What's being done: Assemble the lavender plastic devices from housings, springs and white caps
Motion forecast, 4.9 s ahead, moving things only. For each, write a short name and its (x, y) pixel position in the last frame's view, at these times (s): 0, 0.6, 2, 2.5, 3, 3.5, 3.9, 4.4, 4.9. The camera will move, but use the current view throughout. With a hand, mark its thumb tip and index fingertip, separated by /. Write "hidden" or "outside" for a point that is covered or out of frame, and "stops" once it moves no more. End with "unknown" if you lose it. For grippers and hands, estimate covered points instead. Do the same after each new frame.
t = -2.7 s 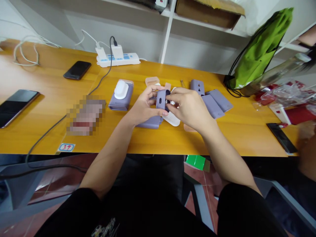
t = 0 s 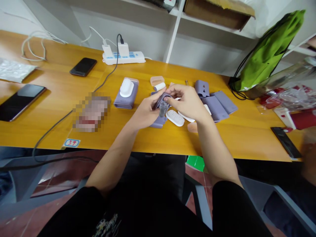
lavender plastic housing: (162, 101) (163, 103) (158, 101) (159, 102) (161, 102) (163, 93) (163, 96) stops
long metal coil spring: (163, 109) (162, 121) (188, 88) (187, 93) (195, 99) (171, 99) (173, 101) stops
left hand: (166, 110)/(173, 89) (164, 108)/(167, 93) (163, 107)/(161, 91) (164, 101)/(160, 91) (166, 102)/(163, 90) (166, 101)/(162, 82) (170, 108)/(162, 86) (174, 113)/(162, 89) (169, 101)/(163, 89)
right hand: (164, 99)/(164, 96) (170, 107)/(154, 99) (192, 94)/(190, 86) (196, 90)/(192, 85) (206, 86)/(202, 78) (172, 102)/(165, 95) (171, 101)/(166, 100) (170, 104)/(167, 103) (171, 102)/(164, 100)

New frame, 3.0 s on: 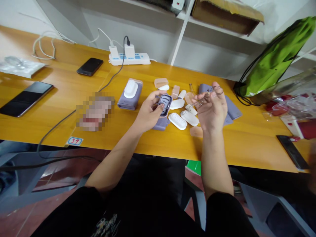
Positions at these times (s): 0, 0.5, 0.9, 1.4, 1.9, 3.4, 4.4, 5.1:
lavender plastic housing: (164, 105) (167, 97) (167, 99) (170, 101) (168, 100) (169, 101) (167, 105) (167, 104)
long metal coil spring: (198, 103) (174, 102) (176, 104) (181, 107) (179, 105) (176, 105) (172, 107) (184, 103)
left hand: (169, 105)/(166, 92) (170, 105)/(166, 85) (173, 111)/(166, 90) (177, 117)/(166, 92) (173, 105)/(167, 92) (169, 108)/(170, 94) (167, 111)/(170, 97) (170, 107)/(171, 100)
right hand: (211, 91)/(207, 83) (175, 105)/(169, 98) (175, 104)/(169, 103) (174, 107)/(170, 107) (174, 106)/(168, 103) (169, 104)/(169, 103) (168, 105)/(168, 104) (176, 106)/(169, 107)

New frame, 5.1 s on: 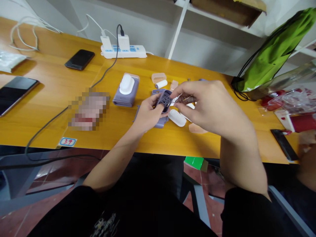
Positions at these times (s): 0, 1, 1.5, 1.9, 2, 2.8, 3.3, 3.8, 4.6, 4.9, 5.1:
long metal coil spring: (184, 99) (182, 87) (183, 89) (184, 86) (184, 85) (187, 81) (186, 82) (187, 80) (181, 87) (180, 89) (179, 91)
right hand: (176, 103)/(168, 103) (174, 94)/(167, 88) (169, 101)/(163, 92) (173, 97)/(164, 87) (173, 96)/(165, 87) (173, 96)/(166, 80) (170, 95)/(168, 87) (168, 95)/(170, 85) (165, 98)/(164, 90) (165, 101)/(161, 93) (165, 103)/(161, 95)

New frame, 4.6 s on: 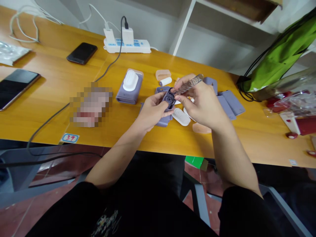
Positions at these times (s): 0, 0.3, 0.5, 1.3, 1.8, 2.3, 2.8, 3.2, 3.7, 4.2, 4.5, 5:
lavender plastic housing: (169, 99) (168, 101) (167, 101) (169, 103) (172, 100) (171, 99) (171, 99) (171, 100) (173, 100) (172, 102) (173, 103) (174, 105)
long metal coil spring: (189, 85) (188, 87) (186, 89) (189, 91) (193, 90) (193, 92) (195, 90) (193, 91) (197, 91) (202, 86) (203, 88) (205, 89)
left hand: (173, 99)/(174, 95) (173, 101)/(174, 94) (175, 101)/(175, 94) (177, 105)/(177, 97) (174, 106)/(175, 97) (170, 100)/(171, 95) (171, 99)/(171, 94) (172, 98)/(172, 95) (170, 99)/(172, 95) (170, 98)/(172, 95) (171, 96)/(174, 97) (173, 96)/(173, 99)
right hand: (172, 96)/(171, 88) (171, 99)/(168, 90) (171, 102)/(167, 93) (172, 102)/(169, 94) (176, 101)/(176, 93) (173, 99)/(175, 94) (173, 96)/(176, 95) (173, 98)/(175, 95) (177, 101)/(177, 94) (178, 100)/(182, 91) (177, 102)/(180, 93) (180, 106)/(182, 98)

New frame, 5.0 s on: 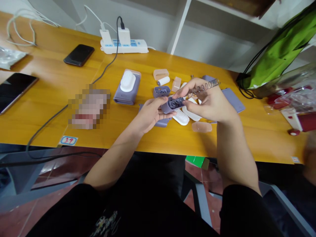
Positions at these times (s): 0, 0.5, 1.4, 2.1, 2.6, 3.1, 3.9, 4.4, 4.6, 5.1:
lavender plastic housing: (172, 105) (171, 105) (171, 102) (171, 103) (171, 104) (171, 103) (170, 98) (172, 96) (170, 93) (165, 89)
long metal coil spring: (202, 88) (199, 90) (197, 96) (204, 88) (200, 90) (201, 92) (192, 97) (215, 80) (197, 86) (183, 96)
left hand: (171, 96)/(171, 99) (171, 97)/(172, 99) (172, 98)/(172, 94) (170, 95)/(172, 96) (173, 94)/(173, 99) (174, 95)/(173, 97) (173, 99)/(170, 90) (171, 97)/(168, 89) (166, 96)/(162, 90) (168, 97)/(160, 88)
right hand: (178, 106)/(180, 98) (179, 106)/(177, 99) (173, 103)/(176, 96) (178, 105)/(183, 95) (178, 104)/(179, 96) (179, 104)/(180, 96) (171, 102)/(174, 97) (194, 76)/(194, 84) (178, 91)/(184, 94) (162, 95)/(169, 96)

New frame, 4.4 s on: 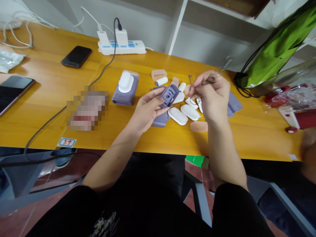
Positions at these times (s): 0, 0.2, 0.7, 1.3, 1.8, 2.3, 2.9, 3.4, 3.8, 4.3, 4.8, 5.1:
lavender plastic housing: (169, 95) (168, 93) (163, 89) (164, 89) (165, 90) (166, 91) (165, 90) (167, 89) (165, 92) (167, 94) (166, 94) (167, 92)
long metal coil spring: (211, 79) (194, 85) (181, 96) (181, 95) (180, 95) (182, 92) (183, 94) (180, 95) (176, 97) (174, 98) (173, 100) (184, 95)
left hand: (168, 97)/(165, 89) (163, 96)/(160, 91) (166, 97)/(158, 88) (169, 97)/(161, 90) (165, 100)/(162, 91) (162, 104)/(156, 93) (163, 99)/(161, 89) (167, 99)/(160, 88) (166, 103)/(166, 89) (167, 103)/(168, 91) (168, 101)/(168, 92) (170, 100)/(166, 91)
right hand: (191, 76)/(191, 84) (175, 91)/(182, 94) (160, 95)/(167, 96) (162, 90)/(168, 92) (166, 95)/(167, 93) (168, 97)/(173, 96) (163, 95)/(170, 94) (165, 95)/(173, 88) (166, 100)/(165, 88) (165, 103)/(167, 93) (166, 103)/(164, 95) (169, 99)/(171, 91)

